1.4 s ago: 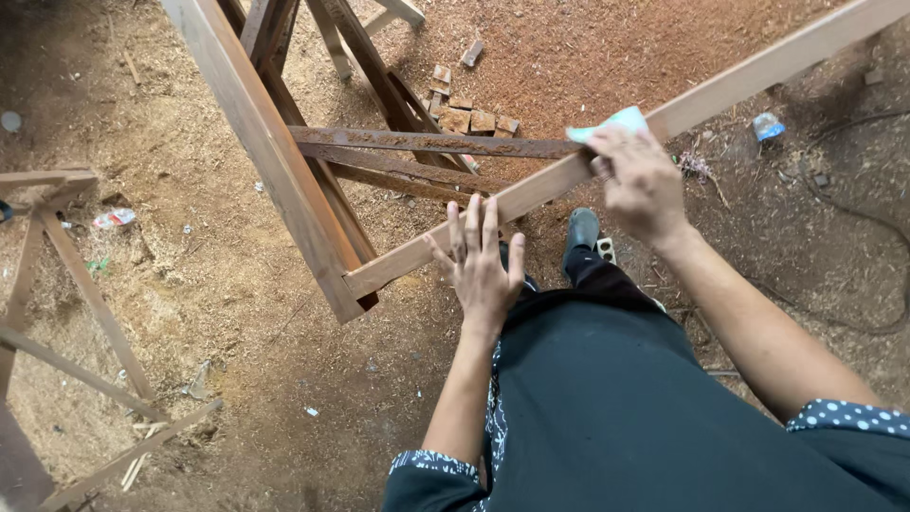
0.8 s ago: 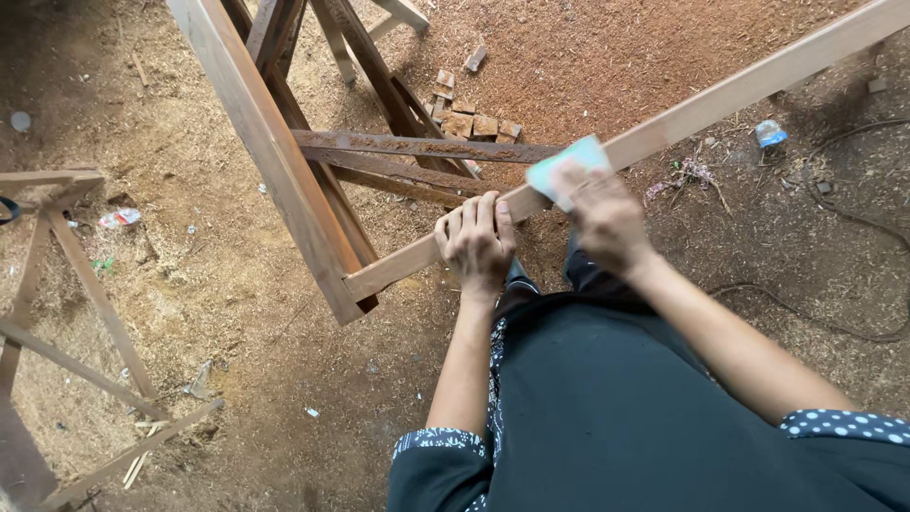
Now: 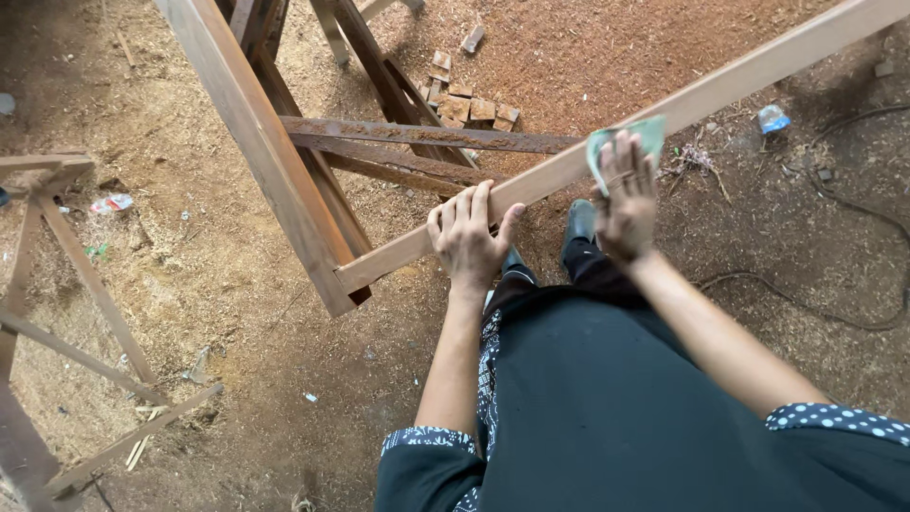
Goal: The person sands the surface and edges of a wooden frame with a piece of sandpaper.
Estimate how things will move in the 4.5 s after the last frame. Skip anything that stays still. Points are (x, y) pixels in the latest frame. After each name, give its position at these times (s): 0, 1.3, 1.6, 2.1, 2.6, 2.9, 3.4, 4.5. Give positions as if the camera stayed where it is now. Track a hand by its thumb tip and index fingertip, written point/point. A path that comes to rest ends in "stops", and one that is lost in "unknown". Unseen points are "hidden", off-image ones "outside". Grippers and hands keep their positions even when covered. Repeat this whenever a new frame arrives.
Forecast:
light blue-green sandpaper: (626, 146) (678, 118) (721, 83) (631, 149) (722, 79) (667, 95) (685, 71) (645, 116)
left hand: (521, 205)/(485, 184) (569, 178)/(550, 145) (573, 172)/(549, 144) (577, 179)/(550, 148) (570, 181)/(546, 154) (576, 170)/(551, 141) (597, 169)/(574, 129) (617, 155)/(595, 117)
right hand: (599, 181)/(604, 145) (661, 153)/(663, 113) (700, 120)/(703, 82) (638, 199)/(617, 154) (701, 121)/(701, 121) (659, 141)/(648, 104) (654, 102)/(642, 75) (642, 153)/(637, 120)

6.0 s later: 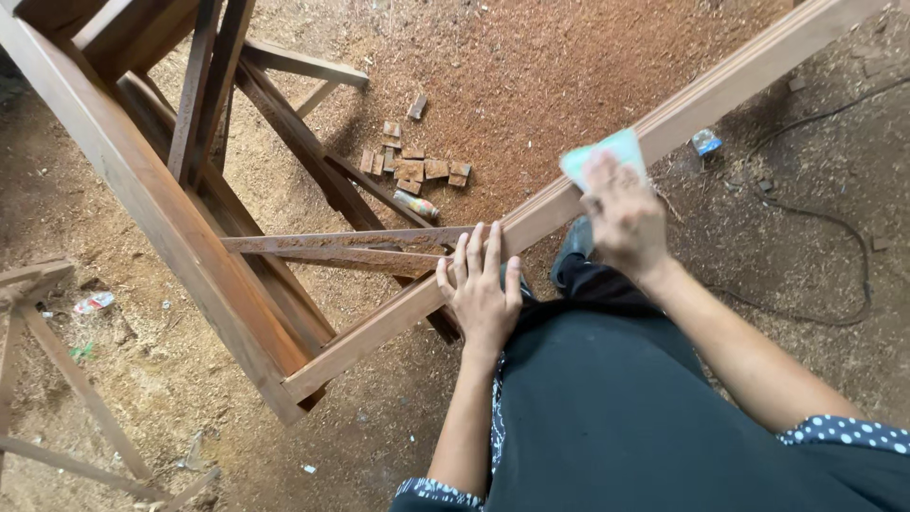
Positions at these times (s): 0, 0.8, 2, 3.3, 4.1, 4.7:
light blue-green sandpaper: (604, 161) (624, 153) (629, 148) (633, 122) (645, 153) (648, 164)
left hand: (514, 261)/(494, 226) (575, 208)/(535, 185) (587, 200)/(565, 178) (584, 193)/(562, 173) (585, 199)/(563, 177) (592, 203)/(568, 179)
right hand: (587, 194)/(588, 161) (639, 190)/(615, 159) (651, 189)/(627, 153) (631, 167)/(627, 127) (660, 189)/(627, 163) (656, 197)/(643, 161)

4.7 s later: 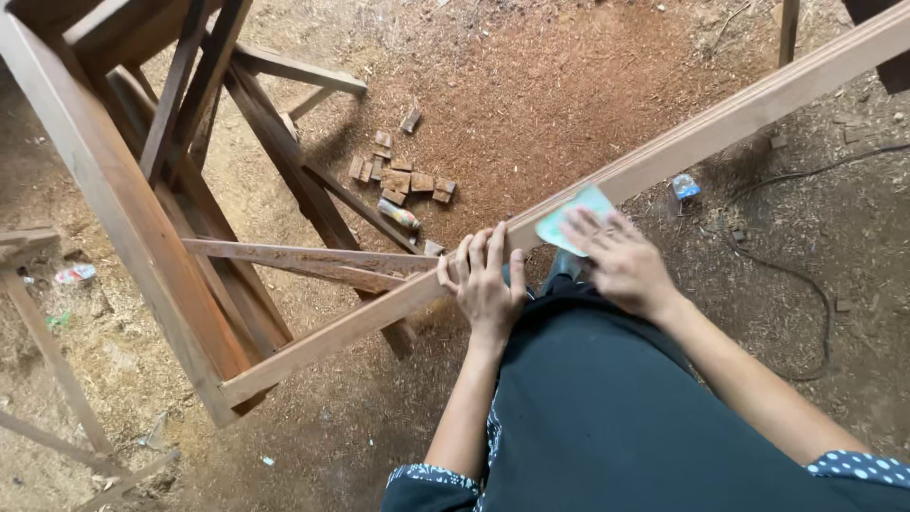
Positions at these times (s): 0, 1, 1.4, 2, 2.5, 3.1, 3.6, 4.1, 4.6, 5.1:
light blue-green sandpaper: (576, 219) (589, 203) (620, 180) (601, 203) (635, 153) (671, 128) (652, 170) (670, 136) (670, 144) (637, 159)
left hand: (518, 250)/(501, 224) (531, 246)/(521, 211) (530, 248)/(518, 212) (543, 253)/(521, 215) (600, 244)/(576, 199) (582, 238)/(572, 195) (582, 237)/(574, 195) (594, 223)/(574, 188) (583, 212)/(574, 185) (582, 208)/(573, 182)
right hand: (581, 250)/(571, 216) (593, 239)/(578, 204) (596, 219)/(596, 185) (598, 235)/(590, 201) (634, 194)/(629, 157) (667, 180)/(657, 142) (654, 205)/(644, 170) (656, 173)/(653, 141) (666, 180)/(648, 159) (642, 186)/(633, 165)

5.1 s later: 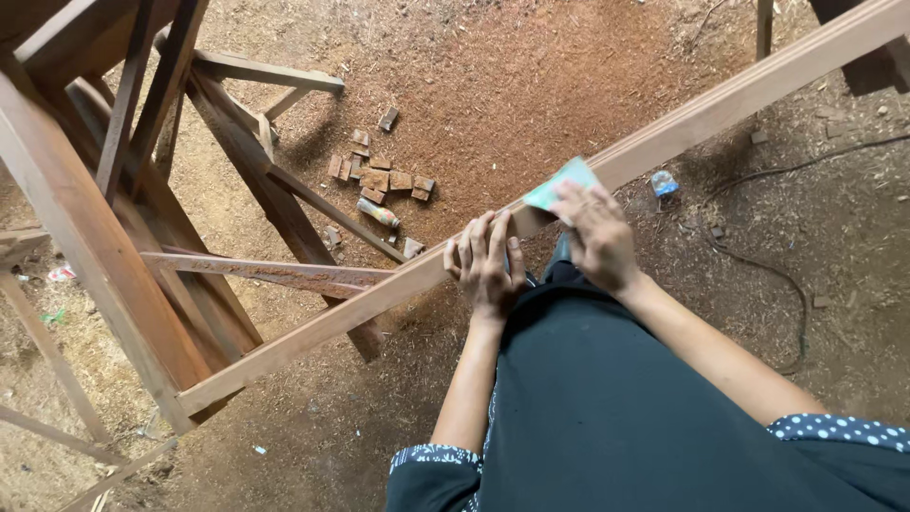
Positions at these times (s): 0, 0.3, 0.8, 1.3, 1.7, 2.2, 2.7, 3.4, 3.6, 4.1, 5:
light blue-green sandpaper: (563, 189) (562, 201) (577, 172) (551, 194) (598, 154) (585, 170) (572, 182) (552, 192) (582, 173) (553, 197) (597, 169)
right hand: (569, 216)/(559, 195) (568, 230)/(562, 214) (572, 206)/(572, 195) (564, 216)/(555, 205) (592, 189)/(582, 177) (583, 203)/(570, 183) (576, 222)/(568, 195) (566, 225)/(545, 200) (580, 208)/(564, 179) (559, 225)/(545, 206) (591, 197)/(588, 171)

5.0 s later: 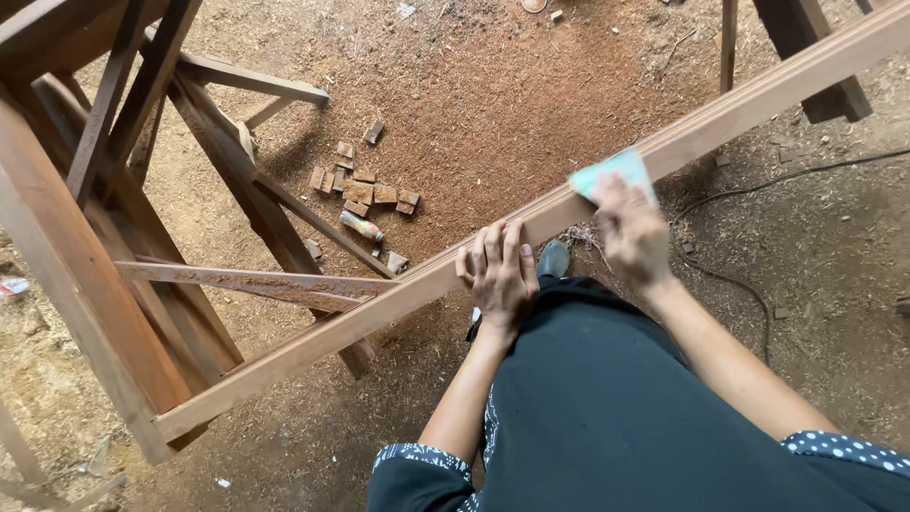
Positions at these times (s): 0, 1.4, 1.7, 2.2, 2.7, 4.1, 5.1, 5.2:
light blue-green sandpaper: (611, 178) (742, 119) (744, 112) (672, 149) (738, 111) (726, 123) (696, 149) (741, 120)
left hand: (526, 245)/(514, 220) (565, 192)/(550, 199) (562, 194)/(546, 203) (572, 194)/(560, 191) (609, 172)/(593, 182) stops
right hand: (605, 205)/(603, 180) (713, 148)/(710, 129) (710, 137)/(707, 117) (662, 180)/(641, 151) (708, 149)/(698, 120) (698, 152)/(698, 119) (685, 185)/(676, 151) (712, 160)/(709, 124)

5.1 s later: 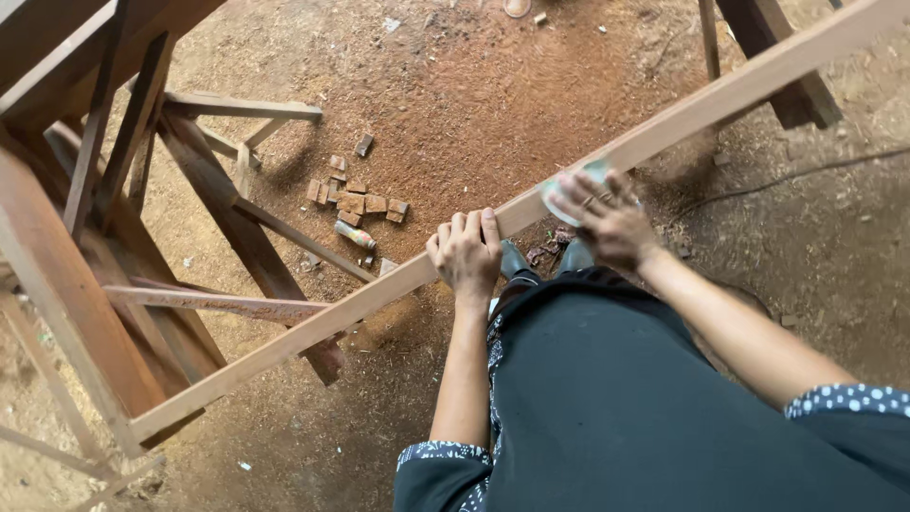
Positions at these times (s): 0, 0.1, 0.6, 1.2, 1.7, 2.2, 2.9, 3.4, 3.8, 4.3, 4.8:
light blue-green sandpaper: (576, 189) (616, 161) (590, 156) (625, 138) (731, 88) (672, 122) (711, 104) (716, 112) (661, 135) (558, 185) (606, 124)
left hand: (486, 211)/(482, 221) (485, 214)/(481, 224) (487, 211)/(483, 221) (492, 221)/(482, 209) (581, 182)/(558, 158) (587, 163)/(569, 168) (587, 163)/(568, 169) (594, 167)/(567, 167) (562, 173)/(554, 170) (509, 170)/(513, 174) (527, 164)/(523, 167)
right hand: (568, 224)/(557, 191) (593, 199)/(587, 165) (565, 179)/(562, 158) (598, 174)/(601, 144) (698, 120)/(702, 92) (672, 162)/(655, 128) (687, 146)/(683, 113) (685, 154)/(688, 115) (636, 178)/(625, 146) (580, 222)/(541, 195) (600, 155)/(586, 135)

